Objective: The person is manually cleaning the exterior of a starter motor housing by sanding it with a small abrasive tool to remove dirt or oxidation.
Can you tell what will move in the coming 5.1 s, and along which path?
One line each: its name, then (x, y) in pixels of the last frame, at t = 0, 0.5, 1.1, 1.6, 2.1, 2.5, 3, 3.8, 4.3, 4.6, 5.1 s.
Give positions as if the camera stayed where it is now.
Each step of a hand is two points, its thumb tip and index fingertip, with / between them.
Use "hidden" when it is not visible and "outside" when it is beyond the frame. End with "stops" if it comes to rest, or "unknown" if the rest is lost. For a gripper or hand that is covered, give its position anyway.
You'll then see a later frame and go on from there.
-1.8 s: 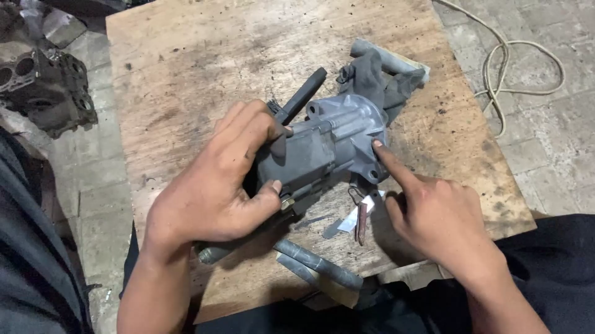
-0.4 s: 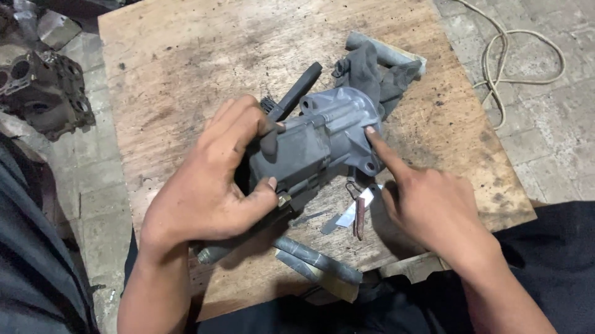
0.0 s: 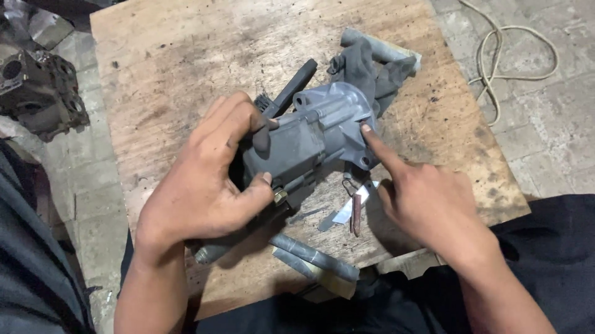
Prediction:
small folded sandpaper piece: (363, 124) (368, 138) (361, 125) (371, 143) (364, 126) (360, 122) (370, 142) (372, 143) (362, 122) (374, 137) (362, 116)
right hand: (385, 180)/(376, 127) (392, 194)/(378, 137) (388, 181)/(373, 124) (399, 207)/(376, 145) (383, 194)/(363, 126) (384, 189)/(361, 123) (387, 200)/(369, 142) (394, 206)/(378, 146) (385, 182)/(367, 121) (392, 197)/(378, 137) (381, 173)/(370, 119)

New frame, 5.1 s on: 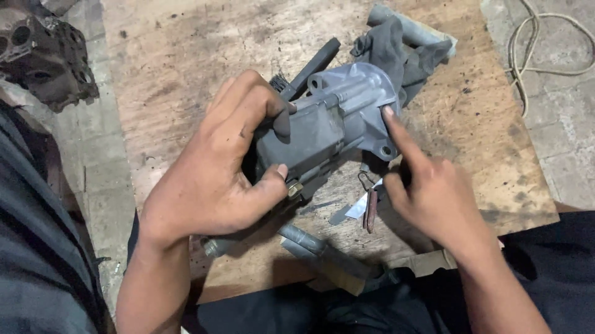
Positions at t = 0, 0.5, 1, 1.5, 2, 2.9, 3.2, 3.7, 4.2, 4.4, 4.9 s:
small folded sandpaper piece: (385, 109) (399, 135) (393, 126) (390, 112) (391, 125) (384, 128) (389, 131) (370, 115) (384, 122) (371, 118) (371, 121)
left hand: (275, 172)/(283, 125) (281, 177)/(284, 131) (281, 174)/(287, 129) (279, 174)/(285, 131) (270, 175)/(281, 133) stops
right hand: (401, 171)/(394, 112) (414, 200)/(410, 139) (409, 182)/(403, 126) (408, 172)/(399, 114) (408, 182)/(399, 128) (410, 184)/(389, 134) (415, 192)/(392, 139) (402, 178)/(372, 121) (411, 183)/(385, 126) (408, 182)/(372, 126) (405, 182)/(372, 130)

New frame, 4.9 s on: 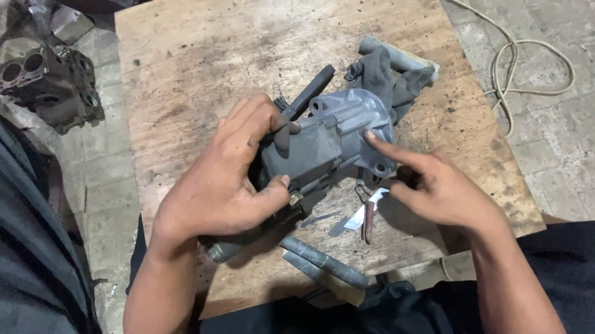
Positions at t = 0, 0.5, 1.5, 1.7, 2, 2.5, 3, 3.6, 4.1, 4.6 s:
small folded sandpaper piece: (366, 134) (364, 132) (361, 141) (360, 132) (360, 129) (360, 140) (364, 128) (379, 151) (357, 156) (353, 156)
right hand: (399, 190)/(367, 142) (399, 188)/(364, 139) (361, 189)/(365, 140) (374, 182)/(368, 131) (362, 178)/(368, 128) (362, 185)/(368, 139) (386, 189)/(372, 138) (383, 162)/(382, 149) (363, 166)/(366, 147) (359, 170)/(358, 152)

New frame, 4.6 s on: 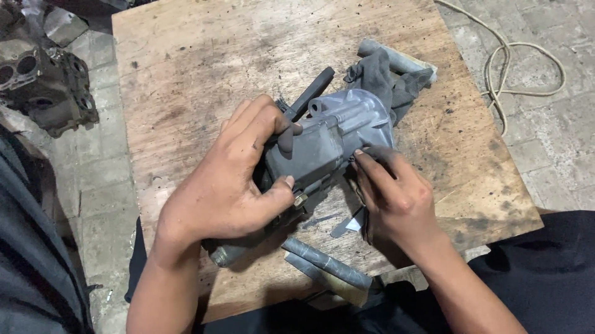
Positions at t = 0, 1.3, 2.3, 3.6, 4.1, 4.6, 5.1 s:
small folded sandpaper piece: (354, 156) (350, 155) (343, 167) (349, 165) (345, 172) (316, 217) (324, 219)
right hand: (360, 170)/(359, 152) (367, 177)/(360, 154) (349, 175)/(351, 164) (357, 171)/(357, 161) (356, 182)/(353, 172) (346, 200)/(344, 196) (325, 233)/(318, 222)

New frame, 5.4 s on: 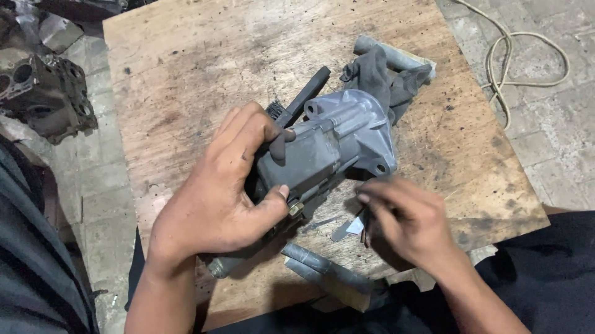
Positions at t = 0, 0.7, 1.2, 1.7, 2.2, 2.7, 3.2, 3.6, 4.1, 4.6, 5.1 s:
grey starter motor: (314, 162) (308, 161) (307, 160) (307, 163) (306, 163) (306, 171) (293, 181) (296, 181) (296, 180) (295, 172) (296, 178)
small folded sandpaper piece: (361, 195) (354, 158) (349, 162) (349, 162) (347, 160) hidden hidden hidden (385, 182) (414, 200) (436, 186)
left hand: (278, 191)/(281, 151) (279, 191)/(278, 153) (278, 192)/(278, 155) (280, 193)/(277, 156) (276, 193)/(276, 156) (272, 195)/(272, 157) (267, 191)/(262, 153) (266, 192)/(261, 153) (267, 193)/(266, 152) (267, 186)/(262, 127) (257, 183)/(258, 136)
right hand: (368, 199)/(361, 192) (363, 167)/(366, 154) (354, 166)/(362, 157) (358, 165)/(365, 159) (359, 170)/(357, 153) (364, 214)/(354, 198) (526, 179)/(536, 179) (472, 95)/(477, 100) (398, 175)/(387, 160) (411, 184)/(407, 168) (416, 169)/(409, 162)

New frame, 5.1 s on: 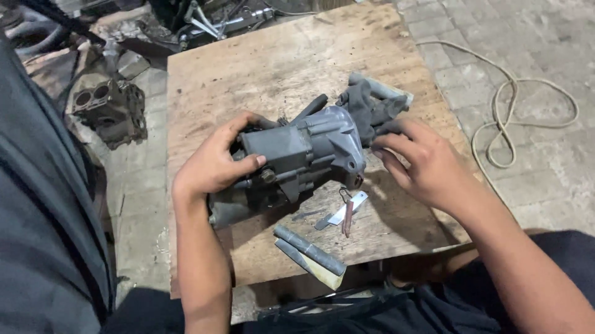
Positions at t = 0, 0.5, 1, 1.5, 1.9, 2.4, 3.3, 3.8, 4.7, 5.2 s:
grey starter motor: (290, 160) (291, 154) (287, 153) (293, 156) (279, 146) (275, 151) (277, 147) (276, 147) (285, 145) (284, 143)
small folded sandpaper piece: (374, 149) (345, 148) (347, 150) (336, 125) (327, 118) (318, 120) (328, 115) (316, 122) stops
left hand: (259, 160)/(264, 126) (268, 163)/(271, 126) (263, 161)/(269, 125) (268, 162)/(274, 127) (260, 146)/(262, 121) (258, 145)/(259, 121) (259, 145)/(263, 122) stops
right hand: (383, 154)/(377, 148) (355, 152)/(352, 146) (354, 151)/(351, 148) (340, 128)/(337, 122) (341, 126)/(329, 117) (333, 123)/(320, 118) (334, 112)/(329, 113) (325, 119)/(320, 120) (329, 126)/(325, 123) (336, 144)/(320, 121)

